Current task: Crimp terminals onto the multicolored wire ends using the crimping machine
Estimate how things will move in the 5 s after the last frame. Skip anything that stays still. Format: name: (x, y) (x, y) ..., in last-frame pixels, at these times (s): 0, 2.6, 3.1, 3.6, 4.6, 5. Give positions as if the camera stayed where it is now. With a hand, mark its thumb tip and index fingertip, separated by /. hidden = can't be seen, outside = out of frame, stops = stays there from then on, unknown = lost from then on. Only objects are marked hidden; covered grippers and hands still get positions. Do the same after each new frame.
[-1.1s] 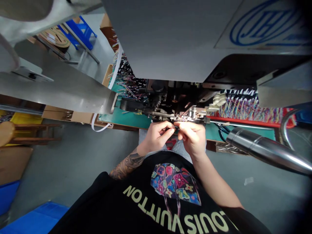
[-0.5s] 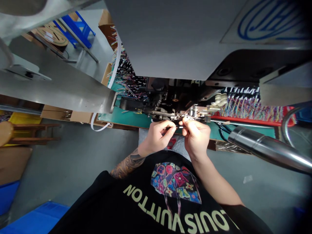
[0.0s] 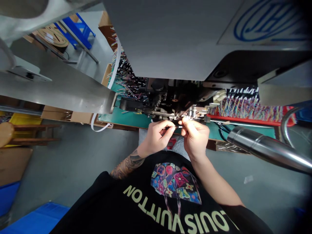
short black cable with multicolored wire ends: hidden hidden (139, 112) (139, 131) (178, 131) (177, 130)
left hand: (175, 127)/(175, 131) (135, 112)/(133, 108) (138, 110)/(139, 104) (142, 133)/(141, 134) (179, 136)/(177, 129) (176, 132)/(176, 132)
right hand: (182, 117)/(179, 128) (279, 91)/(267, 103) unknown

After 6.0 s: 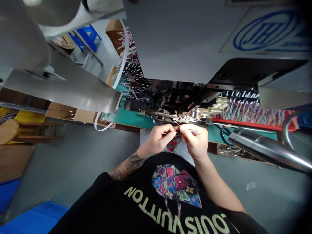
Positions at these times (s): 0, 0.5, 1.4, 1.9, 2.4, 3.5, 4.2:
left hand: (176, 132)/(174, 138) (178, 129)/(176, 134) (178, 130)/(176, 134) (175, 129)/(177, 129) (178, 130)/(179, 134) (176, 129)/(176, 133) (176, 128)/(176, 130)
right hand: (179, 126)/(176, 130) (186, 121)/(180, 125) (184, 121)/(180, 128) (184, 119)/(179, 127) (184, 122)/(181, 128) (181, 122)/(178, 128) (183, 120)/(180, 128)

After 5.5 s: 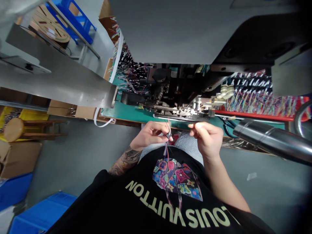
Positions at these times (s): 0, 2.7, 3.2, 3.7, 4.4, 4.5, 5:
short black cable with multicolored wire ends: hidden (128, 108) (136, 110) (130, 122) (161, 136) (161, 138) (146, 127)
left hand: (170, 140)/(166, 141) (123, 107)/(127, 105) (133, 109)/(134, 111) (130, 124)/(128, 126) (161, 138)/(158, 140) (161, 141)/(157, 142) (146, 127)/(145, 129)

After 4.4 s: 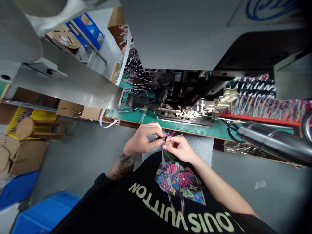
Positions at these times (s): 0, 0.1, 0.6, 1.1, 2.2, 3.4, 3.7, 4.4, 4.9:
short black cable with multicolored wire ends: (165, 138) (164, 140) (150, 128) (172, 132) (182, 124) (181, 126) (184, 125) (181, 125) (185, 125)
left hand: (164, 140)/(161, 141) (164, 143)/(161, 143) (150, 128)/(149, 130) (169, 133)/(168, 136) (179, 125)/(178, 129) (181, 127)/(175, 134) (182, 125)/(178, 133) (182, 126)/(176, 133) (183, 124)/(180, 132)
right hand: (162, 146)/(162, 146) (161, 147)/(163, 149) (162, 143)/(161, 141) (180, 130)/(174, 128) (186, 114)/(182, 131) (185, 121)/(181, 125) (191, 117)/(188, 131) (181, 120)/(179, 124) (192, 115)/(191, 126)

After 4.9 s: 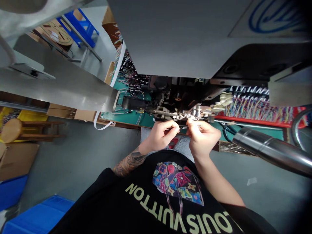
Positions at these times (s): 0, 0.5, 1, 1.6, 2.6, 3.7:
left hand: (180, 127)/(177, 134) (179, 126)/(176, 133) (178, 127)/(175, 134) (177, 132)/(173, 136) stops
right hand: (188, 118)/(188, 128) (186, 117)/(186, 128) (186, 120)/(184, 126) (186, 126)/(181, 123) (185, 123)/(180, 138) (185, 124)/(179, 126)

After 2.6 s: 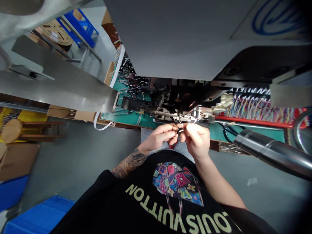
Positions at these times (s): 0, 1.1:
left hand: (177, 133)/(181, 134) (179, 134)/(176, 137)
right hand: (186, 124)/(181, 139) (185, 125)/(179, 127)

